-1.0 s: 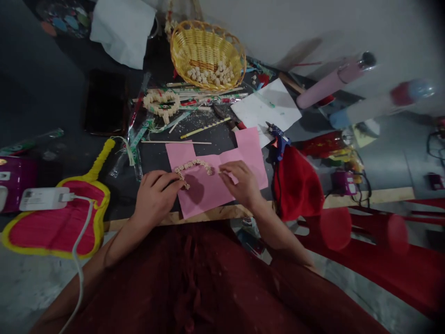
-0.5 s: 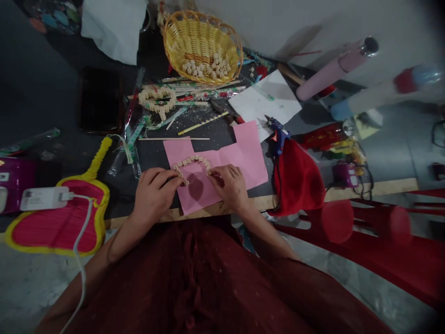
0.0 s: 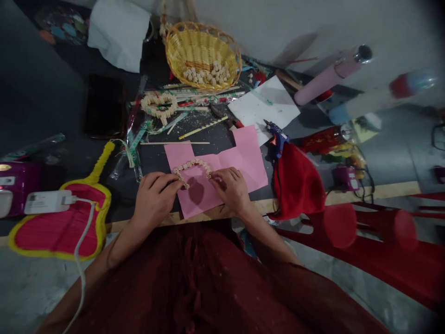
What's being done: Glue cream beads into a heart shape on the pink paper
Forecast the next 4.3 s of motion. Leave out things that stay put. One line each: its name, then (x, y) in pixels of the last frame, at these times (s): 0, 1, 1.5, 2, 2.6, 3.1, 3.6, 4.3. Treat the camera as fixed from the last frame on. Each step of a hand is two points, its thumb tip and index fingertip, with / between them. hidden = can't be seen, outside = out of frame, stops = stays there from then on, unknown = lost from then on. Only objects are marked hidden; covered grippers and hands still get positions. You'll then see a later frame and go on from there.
yellow wicker basket: (204, 57) (204, 57) (204, 57) (204, 57) (204, 57) (204, 57) (202, 58) (203, 78)
cream bead: hidden (220, 76) (229, 160) (207, 187) (204, 185) stops
left hand: (175, 185)/(183, 184) (191, 218)/(197, 216) (181, 215)/(189, 215) (178, 214)/(187, 215) (177, 214)/(188, 214) (178, 214)/(188, 214) (180, 214)/(188, 215) (168, 188)/(174, 186)
right hand: (211, 179)/(209, 179) (224, 81)/(219, 75) (227, 162)/(228, 157) (208, 190)/(207, 189) (205, 187)/(205, 189) (205, 188)/(204, 187) (220, 92)/(215, 87) (218, 111)/(213, 108)

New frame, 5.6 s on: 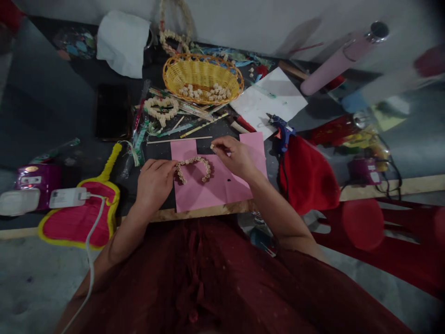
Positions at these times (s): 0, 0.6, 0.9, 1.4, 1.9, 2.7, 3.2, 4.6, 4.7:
cream bead: (212, 147) (205, 154) stops
left hand: (174, 166)/(178, 163) (175, 166)/(178, 162) (175, 167)/(178, 162) (183, 165)/(185, 158) (177, 149)/(182, 148) (173, 160)/(179, 159) (172, 163)/(180, 163) stops
right hand: (214, 148)/(210, 147) (206, 156)/(203, 154) stops

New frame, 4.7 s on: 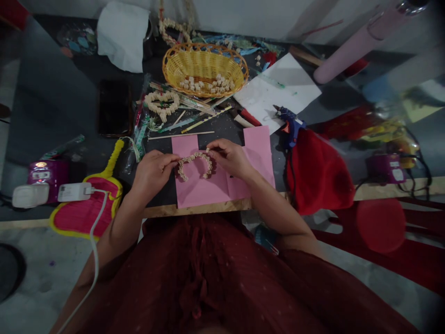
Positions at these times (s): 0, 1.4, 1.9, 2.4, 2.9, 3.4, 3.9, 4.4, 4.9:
cream bead: (207, 150) (207, 151) (219, 139) (229, 160) (227, 163) (223, 169) (213, 174) (188, 176) (187, 175)
left hand: (175, 161)/(180, 158) (178, 160)/(181, 153) (178, 195)/(182, 190) (180, 201)/(186, 196) (177, 195)/(180, 190) (177, 191)/(180, 188) (192, 193)/(194, 189) (181, 199)/(185, 196) (179, 200)/(184, 197)
right hand: (207, 152)/(205, 151) (208, 152)/(206, 151) (218, 141)/(216, 137) (229, 163)/(227, 158) (229, 166)/(227, 162) (225, 172)/(219, 168) (214, 176)/(208, 171) (190, 175)/(188, 171) (188, 175)/(183, 167)

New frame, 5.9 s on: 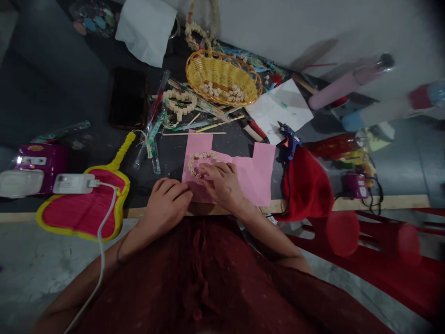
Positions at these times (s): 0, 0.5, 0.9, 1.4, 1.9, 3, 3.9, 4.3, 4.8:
cream bead: hidden hidden hidden (238, 90) (199, 176) (202, 179) (202, 179) hidden hidden
left hand: (188, 194)/(192, 195) (190, 185)/(193, 184) (190, 192)/(193, 192) (191, 193)/(195, 192) (189, 194)/(194, 192) (188, 193)/(195, 193) (192, 189)/(198, 189) (200, 179)/(205, 173) (200, 179)/(204, 176)
right hand: (201, 178)/(198, 168) (231, 160)/(226, 154) (233, 91)/(229, 91) (241, 95)/(234, 96) (204, 178)/(201, 171) (231, 123)/(226, 120) (222, 172)/(217, 170) (218, 180)/(209, 179) (217, 181)/(207, 178)

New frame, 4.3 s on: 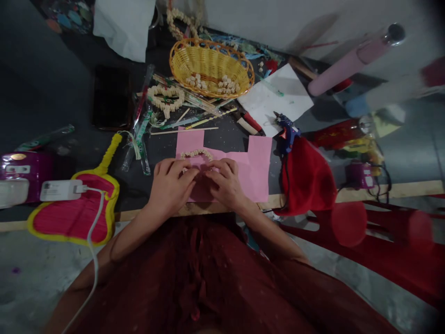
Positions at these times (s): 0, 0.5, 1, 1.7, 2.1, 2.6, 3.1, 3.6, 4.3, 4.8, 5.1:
cream bead: hidden hidden hidden hidden (213, 140) (200, 181) (200, 181) (200, 181) hidden hidden hidden
left hand: (192, 178)/(197, 172) (192, 178)/(197, 175) (193, 180)/(195, 176) (181, 189)/(186, 188) (183, 190)/(186, 189) (183, 191)/(187, 191) (183, 191)/(187, 190) (181, 190)/(185, 188) (180, 179)/(180, 162) (193, 188)/(181, 160) (195, 188)/(181, 161)
right hand: (212, 178)/(202, 177) (212, 179)/(201, 176) (238, 130)/(233, 126) unknown

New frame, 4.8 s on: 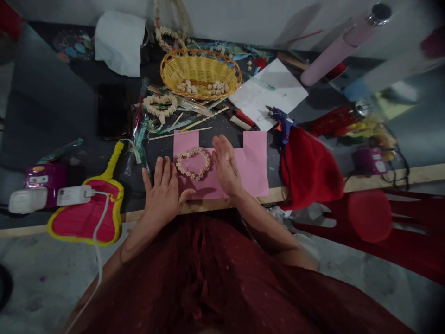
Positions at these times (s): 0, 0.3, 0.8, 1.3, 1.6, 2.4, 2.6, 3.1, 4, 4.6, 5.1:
left hand: (192, 186)/(178, 161) (193, 186)/(179, 162) (192, 186)/(179, 162) (191, 186)/(177, 162) (191, 185)/(175, 159) (183, 186)/(191, 181) (183, 187)/(192, 180) (185, 186)/(194, 179) (185, 184)/(187, 175) (181, 174)/(176, 156) (175, 167)/(175, 152)
right hand: (224, 154)/(222, 134) (219, 156)/(214, 137) (216, 159)/(211, 140) (218, 161)/(213, 143) (207, 171)/(206, 157) (208, 180)/(205, 180) (207, 180)/(203, 180) (212, 175)/(205, 173) (209, 171)/(198, 167) (210, 155)/(202, 150) (209, 155)/(204, 150)

